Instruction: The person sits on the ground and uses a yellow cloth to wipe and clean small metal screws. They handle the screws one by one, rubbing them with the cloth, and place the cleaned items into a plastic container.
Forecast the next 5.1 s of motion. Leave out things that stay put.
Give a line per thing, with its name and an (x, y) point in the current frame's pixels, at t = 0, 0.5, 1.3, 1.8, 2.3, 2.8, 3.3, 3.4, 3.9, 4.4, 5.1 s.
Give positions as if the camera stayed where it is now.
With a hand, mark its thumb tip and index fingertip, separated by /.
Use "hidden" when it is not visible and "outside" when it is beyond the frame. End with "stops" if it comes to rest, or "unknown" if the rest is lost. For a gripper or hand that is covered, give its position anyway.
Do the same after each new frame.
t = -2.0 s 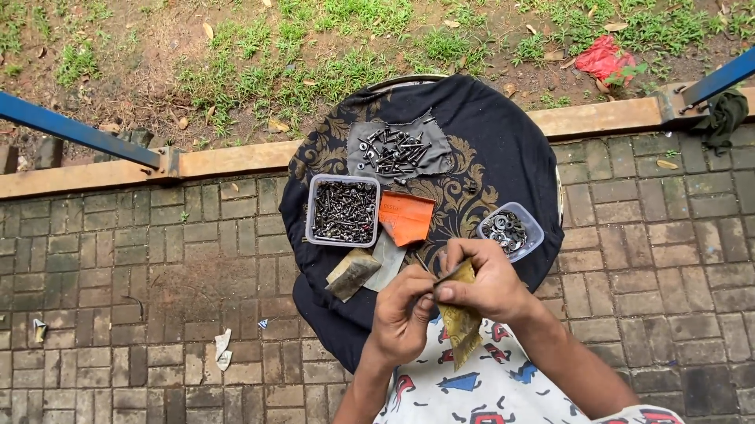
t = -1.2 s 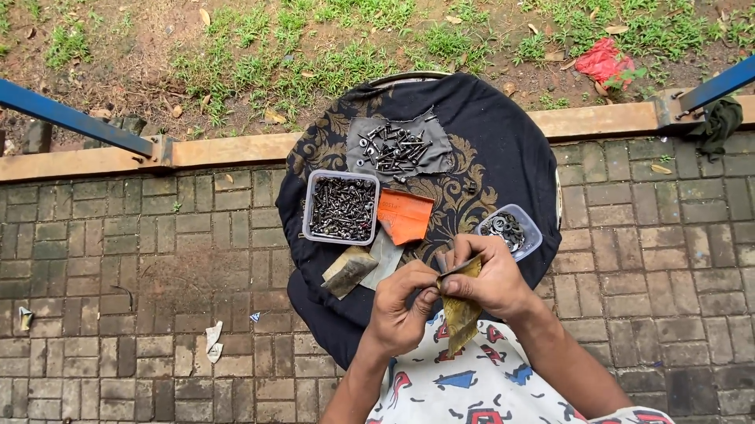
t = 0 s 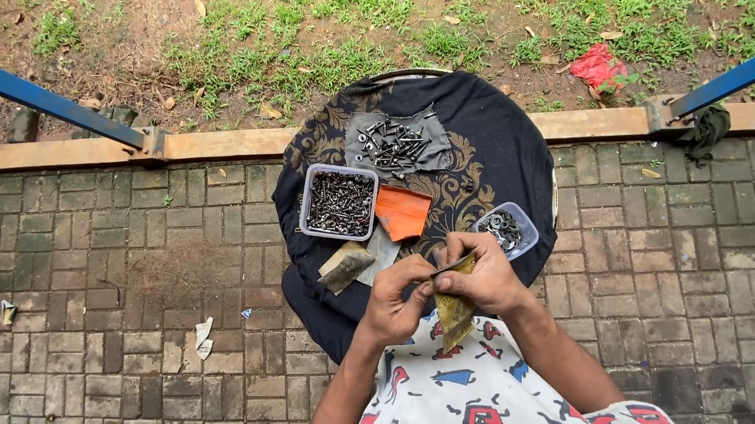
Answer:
folded yellow and grey abrasive cloth: (454, 302) (465, 280) (452, 305) (457, 309) (455, 306) (456, 304) (457, 307) (457, 306) (456, 304) (457, 298) (472, 307)
small metal screw: hidden hidden (432, 287) (431, 288) (430, 279) (432, 276) (431, 274) (430, 271) (431, 268) (435, 273) (441, 280)
left hand: (432, 286)/(439, 282) (425, 292)/(430, 292) (422, 292)/(427, 284) (424, 288)/(422, 293) (422, 287)/(422, 284) (428, 287)/(429, 281) (426, 282)/(427, 281) (425, 280)/(424, 281) (425, 278)/(425, 277) (429, 285)/(434, 284) (437, 284)/(436, 283)
right hand: (438, 283)/(459, 276) (448, 252)/(468, 251) (432, 300)/(436, 281) (443, 299)/(444, 282) (436, 288)/(440, 276) (441, 280)/(450, 274) (439, 282)/(449, 275) (439, 278)/(449, 271) (439, 275)/(450, 270) (442, 270)/(454, 263) (456, 281)/(466, 275)

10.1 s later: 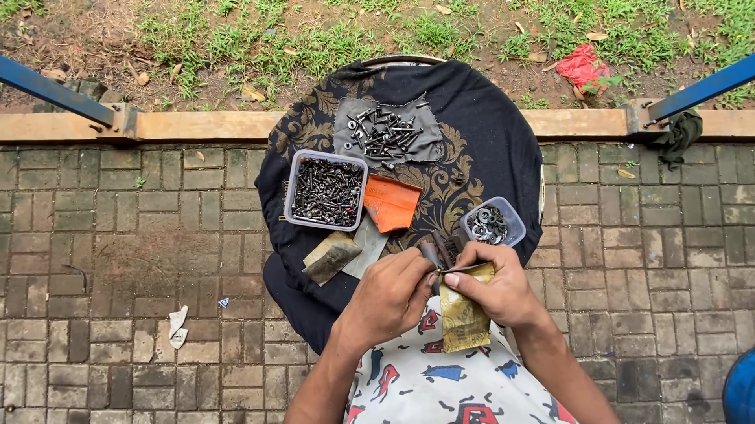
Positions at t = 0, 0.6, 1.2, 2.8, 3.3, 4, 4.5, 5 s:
folded yellow and grey abrasive cloth: (466, 309) (467, 306) (466, 305) (410, 248) (387, 269) stops
small metal screw: (439, 273) (440, 273) (437, 275) (324, 352) hidden hidden (387, 343) (403, 317)
left hand: (435, 273)/(433, 277) (435, 277)/(434, 281) (433, 277)/(433, 279) (336, 351)/(338, 364) unknown
right hand: (448, 277)/(457, 276) (450, 272)/(460, 271) (447, 274)/(457, 273) (405, 258)/(399, 245) (407, 294)/(401, 281) (422, 309)/(415, 297) (391, 349)/(385, 337) (405, 323)/(403, 311)

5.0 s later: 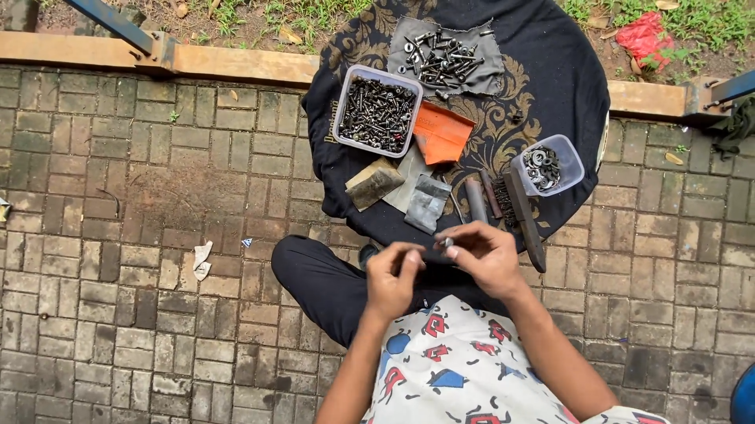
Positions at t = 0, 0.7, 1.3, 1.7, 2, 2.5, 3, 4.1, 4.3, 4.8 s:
folded yellow and grey abrasive cloth: (427, 204) (427, 196) (427, 191) (428, 192) (426, 194) (428, 194) (426, 199) (426, 190) (424, 200) (424, 188)
left hand: (413, 250)/(422, 249) (411, 221)/(409, 213) stops
right hand: (447, 249)/(445, 238) (426, 227)/(425, 224) (422, 222)/(422, 219) (419, 219)/(421, 215) (425, 222)/(427, 222) (427, 222)/(429, 223) (427, 225)/(431, 227) (418, 222)/(423, 221) (428, 228)/(434, 229) (419, 220)/(423, 221)

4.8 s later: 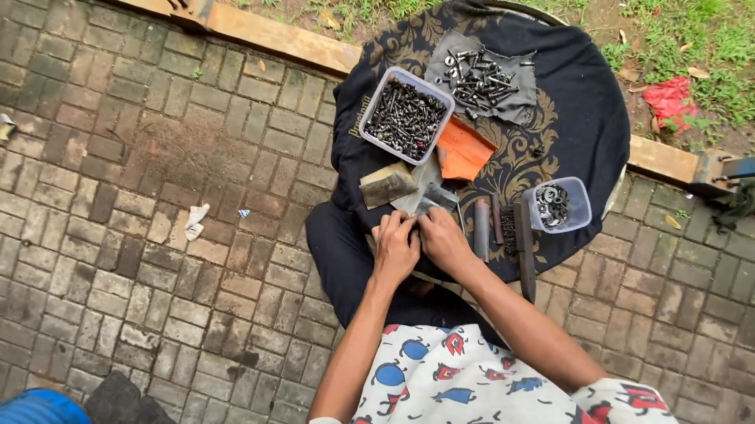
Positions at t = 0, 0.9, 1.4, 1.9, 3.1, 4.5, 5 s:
folded yellow and grey abrasive cloth: (435, 201) (432, 216) stops
small metal screw: hidden (482, 267) (466, 278) (457, 270) (467, 248) (468, 183) hidden
left hand: (415, 235)/(416, 223) (413, 239)/(415, 224) (412, 240)/(414, 223) (413, 238)/(415, 220) (414, 238)/(417, 223) (438, 199)/(442, 195) (417, 184)/(421, 180)
right hand: (424, 231)/(427, 232) (492, 267)/(481, 253) (473, 278)/(461, 273) (464, 277)/(453, 265) (473, 255)/(469, 245) (467, 187)/(465, 182) (504, 151)/(500, 144)

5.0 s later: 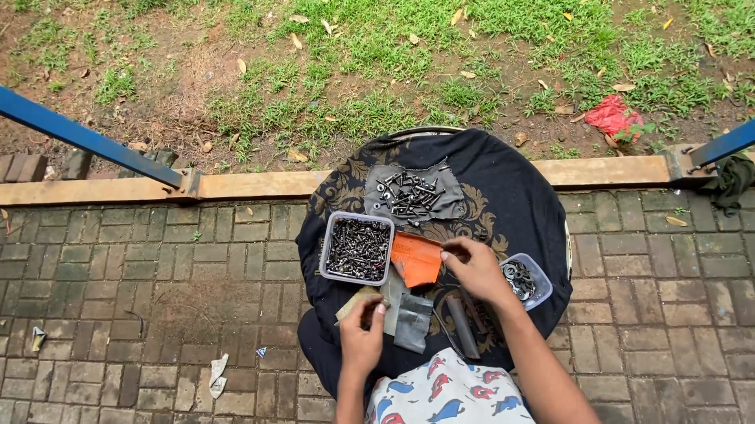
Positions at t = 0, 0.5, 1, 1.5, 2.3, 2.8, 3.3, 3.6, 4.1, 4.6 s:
left hand: (380, 306)/(384, 299) (364, 270)/(360, 257) (371, 265)/(368, 254) (384, 252)/(381, 249) (383, 250)/(380, 247) (382, 250)/(384, 238) (382, 253)/(381, 247) (382, 255)/(381, 251) (382, 250)/(384, 243) (380, 247)/(383, 241)
right hand: (444, 253)/(441, 245) (472, 284)/(466, 275) (468, 286)/(463, 277) (460, 292)/(454, 283) (461, 293)/(456, 285) (466, 296)/(460, 288) (471, 298)/(466, 289) (470, 302)/(466, 292) (452, 334)/(451, 329) (450, 339)/(461, 337)

